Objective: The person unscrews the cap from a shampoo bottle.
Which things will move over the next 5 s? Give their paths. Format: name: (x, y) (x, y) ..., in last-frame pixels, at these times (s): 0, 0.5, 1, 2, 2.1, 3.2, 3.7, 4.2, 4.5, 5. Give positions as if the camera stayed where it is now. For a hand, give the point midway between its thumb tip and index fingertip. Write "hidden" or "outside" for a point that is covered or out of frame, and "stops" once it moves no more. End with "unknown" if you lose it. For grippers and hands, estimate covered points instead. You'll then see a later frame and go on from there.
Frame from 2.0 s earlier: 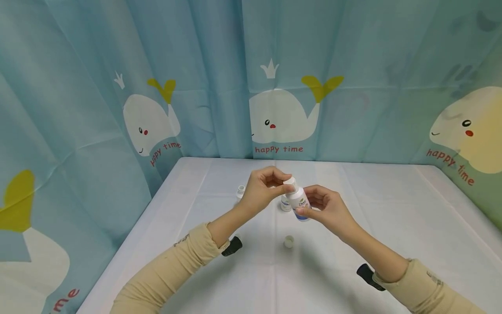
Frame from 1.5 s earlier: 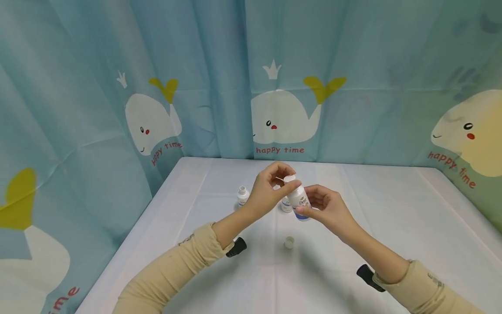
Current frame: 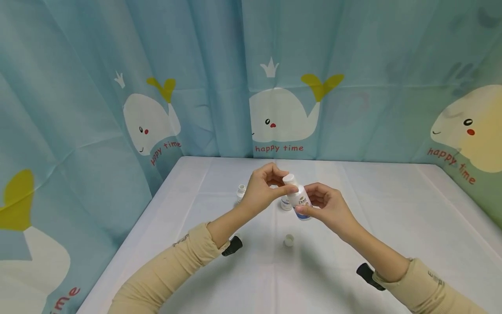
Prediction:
left hand: (291, 184) (293, 173) (293, 178) (291, 183) (291, 182) (294, 176) (293, 178) (295, 179) (298, 170) (292, 175)

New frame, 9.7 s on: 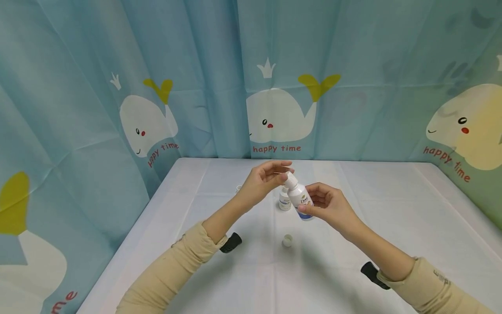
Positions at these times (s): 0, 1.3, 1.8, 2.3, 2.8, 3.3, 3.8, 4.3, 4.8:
white bottle with blue label: (300, 201) (299, 202) (301, 201) (302, 202) (303, 201) (306, 200) (313, 198) (320, 199) (324, 201)
white bottle cap: (289, 179) (288, 181) (289, 181) (289, 181) (288, 179) (285, 179) (289, 184) (296, 197) (306, 213)
left hand: (292, 170) (290, 180) (291, 181) (290, 182) (288, 181) (291, 181) (292, 186) (299, 198) (308, 217)
right hand: (299, 202) (298, 203) (299, 203) (300, 203) (302, 200) (303, 200) (311, 198) (317, 198) (321, 201)

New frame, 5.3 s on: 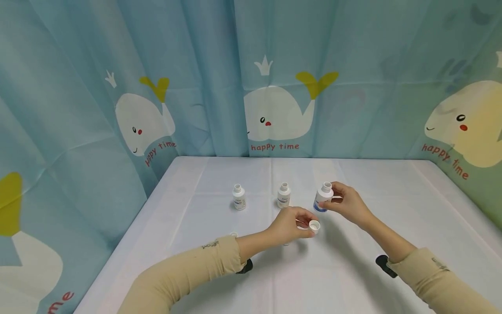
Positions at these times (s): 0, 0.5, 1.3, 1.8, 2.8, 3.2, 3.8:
white bottle cap: (314, 226) (324, 231) (343, 244) (344, 249) (342, 246) stops
left hand: (317, 230) (327, 235) (345, 248) (345, 253) (343, 250) stops

